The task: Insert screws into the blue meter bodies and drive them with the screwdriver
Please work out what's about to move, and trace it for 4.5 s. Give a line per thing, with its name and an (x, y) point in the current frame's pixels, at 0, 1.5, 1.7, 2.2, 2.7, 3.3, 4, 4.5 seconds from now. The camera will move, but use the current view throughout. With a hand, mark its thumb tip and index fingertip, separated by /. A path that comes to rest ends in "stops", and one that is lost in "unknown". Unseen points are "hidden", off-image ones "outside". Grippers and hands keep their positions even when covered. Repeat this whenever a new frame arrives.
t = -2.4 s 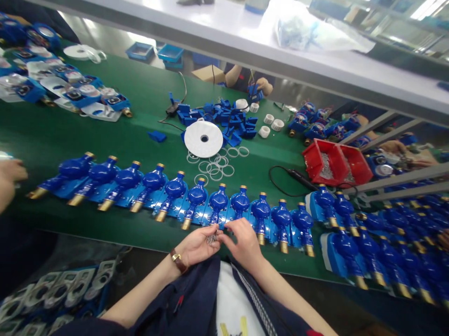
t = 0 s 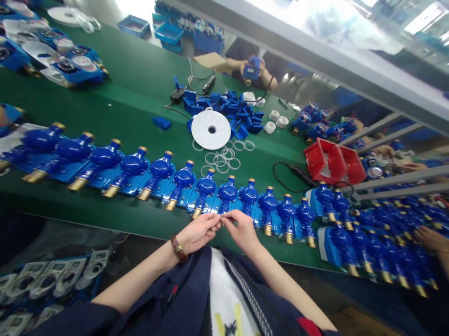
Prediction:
handful of silver screws: (211, 227) (178, 213) (173, 210) (163, 207) (146, 209) (161, 213) (152, 221) (150, 217)
left hand: (222, 215)/(222, 219) (191, 201)/(186, 210) (188, 200)/(184, 205) (175, 199)/(176, 202) (163, 201)/(156, 202) (171, 201)/(170, 202) (164, 208)/(159, 213) (160, 200)/(159, 201)
right hand: (225, 215)/(223, 216) (224, 199)/(223, 202) (217, 198)/(219, 199) (211, 197)/(211, 201) (222, 199)/(223, 201) (171, 208)/(173, 205) (199, 190)/(199, 192) (156, 208)/(159, 205)

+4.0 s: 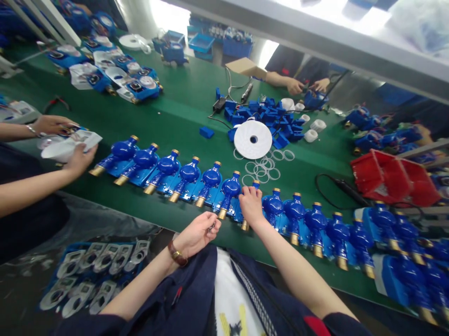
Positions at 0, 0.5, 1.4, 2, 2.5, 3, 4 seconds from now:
handful of silver screws: (210, 228) (206, 223) (192, 210) (195, 199) (180, 201) (170, 202) (180, 204)
left hand: (219, 216)/(215, 220) (212, 207)/(213, 209) (204, 201)/(200, 203) (205, 202)/(205, 197) (189, 194)/(188, 194) (182, 194)/(181, 202) (190, 196)/(194, 201)
right hand: (241, 198)/(240, 200) (213, 216)/(214, 213) (242, 201)/(242, 203) (205, 204)/(205, 205) (226, 194)/(228, 195) (182, 199)/(180, 196) (222, 189)/(224, 191)

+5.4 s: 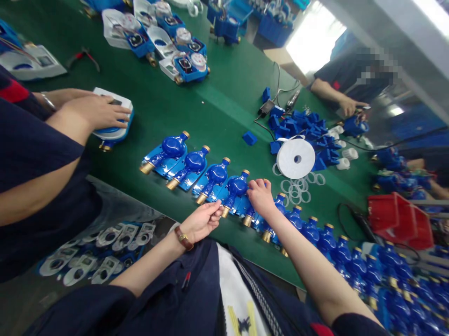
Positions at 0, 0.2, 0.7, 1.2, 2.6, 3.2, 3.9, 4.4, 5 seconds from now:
handful of silver screws: (213, 217) (211, 213) (213, 209) (213, 212) (195, 204) (195, 205) (189, 204) (191, 202) (190, 209)
left hand: (222, 201)/(222, 209) (222, 198)/(222, 206) (224, 195)/(223, 202) (225, 200)/(223, 206) (202, 196)/(207, 195) (207, 197)/(206, 198) (198, 195)/(197, 197) (197, 195)/(204, 190) (199, 201)/(206, 198)
right hand: (248, 193)/(249, 196) (249, 195)/(248, 198) (246, 198)/(248, 198) (225, 209)/(223, 209) (228, 187)/(227, 191) (203, 200)/(202, 195) (225, 185)/(225, 188) (216, 189)/(217, 189) (195, 203)/(195, 203)

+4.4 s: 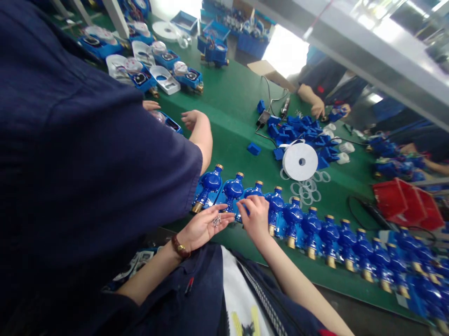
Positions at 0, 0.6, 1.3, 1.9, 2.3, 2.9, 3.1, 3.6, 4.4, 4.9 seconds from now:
handful of silver screws: (217, 221) (218, 228) (204, 227) hidden hidden (190, 215) (190, 217) (187, 216) (180, 217) (178, 219)
left hand: (220, 213)/(226, 207) (224, 219)/(230, 215) (207, 218)/(209, 216) (210, 215)/(211, 209) (215, 222)/(213, 201) (197, 206)/(197, 204) (200, 206)/(198, 208) (195, 206)/(197, 205) (184, 201)/(185, 206) (181, 201)/(181, 210)
right hand: (236, 204)/(236, 203) (219, 221)/(219, 221) (222, 189)/(222, 193) (221, 191)/(222, 193) (210, 219)/(210, 221) (219, 193)/(222, 196) (219, 192)/(223, 195) (201, 191)/(202, 193) (187, 211)/(187, 213) (201, 180)/(204, 183)

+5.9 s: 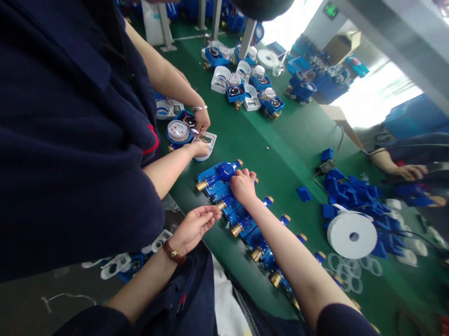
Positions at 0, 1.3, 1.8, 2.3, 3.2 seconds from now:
handful of silver screws: (207, 222) (202, 221) (208, 215) (204, 216) (195, 220)
left hand: (215, 213)/(218, 208) (211, 208)/(211, 208) (213, 203)/(211, 209) (212, 204)/(209, 207) (198, 211)/(199, 212)
right hand: (233, 180)/(233, 185) (215, 203)/(212, 203) (222, 197)/(223, 200) (225, 181)/(230, 186) (219, 163)/(216, 166)

